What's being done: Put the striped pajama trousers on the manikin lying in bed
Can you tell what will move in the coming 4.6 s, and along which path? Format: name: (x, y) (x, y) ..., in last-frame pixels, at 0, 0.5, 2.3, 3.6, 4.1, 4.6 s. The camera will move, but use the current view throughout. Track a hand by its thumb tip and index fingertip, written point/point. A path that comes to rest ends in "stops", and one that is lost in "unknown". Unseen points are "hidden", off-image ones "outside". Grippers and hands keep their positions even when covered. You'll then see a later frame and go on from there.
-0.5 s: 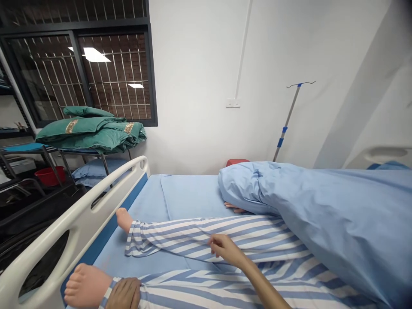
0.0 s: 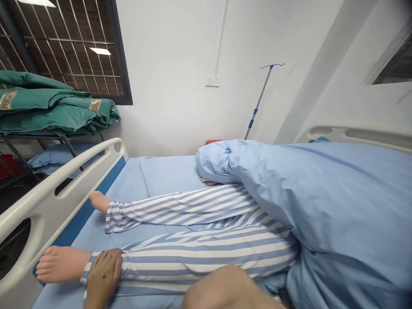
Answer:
blue and white striped pajama trousers: hidden (215, 235) (243, 222) (217, 234) (221, 242) (223, 216)
manikin's left leg: hidden (188, 256) (210, 220) (203, 250) (193, 264) (213, 216)

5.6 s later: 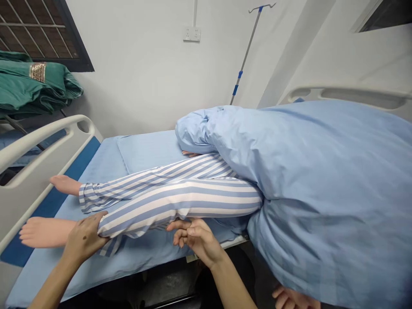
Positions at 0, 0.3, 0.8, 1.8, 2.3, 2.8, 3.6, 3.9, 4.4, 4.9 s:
blue and white striped pajama trousers: (187, 191) (184, 199) (185, 201) (190, 182) (188, 196) (186, 200) (185, 199) (185, 201) stops
manikin's left leg: (180, 197) (168, 213) (169, 215) (194, 181) (180, 206) (168, 217) (169, 215) (169, 216) (166, 218) (165, 220)
left hand: (107, 229)/(108, 213) (79, 234)/(89, 219) (80, 240)/(91, 222) (142, 228)/(142, 210) (84, 230)/(94, 209) (71, 237)/(88, 217) (80, 239)/(91, 224) (86, 236)/(99, 222) (89, 238)/(101, 223) (90, 243)/(98, 223)
right hand: (187, 232)/(176, 234) (176, 236)/(169, 235) (178, 237)/(170, 235) (211, 217)/(197, 210) (180, 233)/(173, 233) (172, 236)/(168, 236) (173, 235)/(169, 238) (171, 234)/(168, 236) (170, 232)/(168, 239) (168, 246)/(165, 255)

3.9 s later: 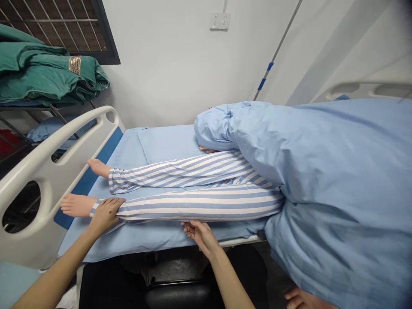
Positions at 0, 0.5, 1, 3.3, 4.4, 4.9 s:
manikin's left leg: (187, 205) (183, 208) (183, 209) (174, 213) stops
left hand: (115, 212)/(125, 202) (117, 215)/(126, 203) (117, 218)/(124, 203) (83, 230)/(81, 232) (120, 188)/(125, 182) unknown
right hand: (190, 221)/(187, 223) (187, 220)/(185, 226) (188, 231)/(183, 239) (160, 196)/(159, 193) (159, 199)/(162, 200) (159, 198)/(163, 200)

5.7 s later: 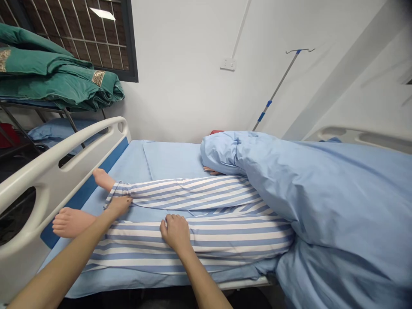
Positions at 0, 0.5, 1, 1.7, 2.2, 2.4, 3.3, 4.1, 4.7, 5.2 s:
left hand: (127, 205)/(131, 203) (123, 207)/(126, 208) (123, 210)/(126, 208) (133, 207)/(131, 211) (127, 217)/(127, 219) (126, 220)/(125, 223) (130, 211)/(129, 216) (138, 215)/(137, 222) stops

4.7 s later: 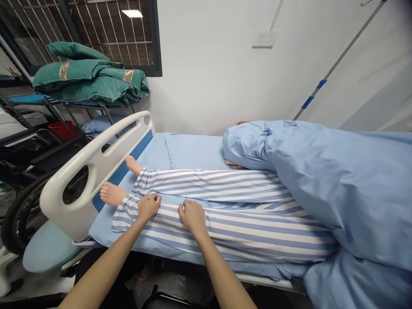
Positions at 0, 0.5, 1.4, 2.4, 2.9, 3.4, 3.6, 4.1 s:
left hand: (158, 197)/(158, 202) (157, 197)/(157, 202) (158, 198)/(158, 202) (152, 199)/(154, 201) (121, 209)/(119, 209) (114, 213)/(111, 209) (116, 209)/(112, 212) (162, 178)/(166, 167)
right hand: (182, 205)/(185, 207) (182, 205)/(185, 207) (182, 205)/(185, 209) (182, 205)/(184, 208) (182, 205)/(184, 208) (182, 205)/(184, 208) (182, 204)/(184, 208) (189, 195)/(188, 197)

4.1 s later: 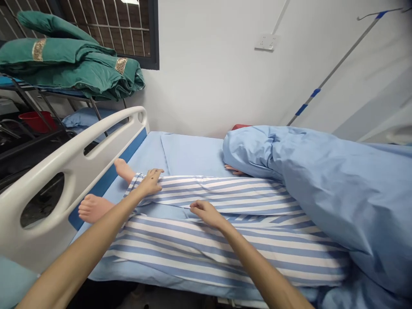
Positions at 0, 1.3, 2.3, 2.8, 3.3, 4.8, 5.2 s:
blue and white striped pajama trousers: (225, 233) (238, 227) (220, 225) (204, 218) (206, 217) (217, 212) (217, 206)
left hand: (158, 186)/(164, 173) (150, 179)/(152, 173) (143, 185)/(146, 172) unknown
right hand: (192, 209)/(190, 210) (207, 209)/(203, 201) (208, 213)/(201, 201) (137, 183)/(137, 169) (132, 195)/(131, 184) (125, 215)/(126, 199) (133, 210)/(130, 199)

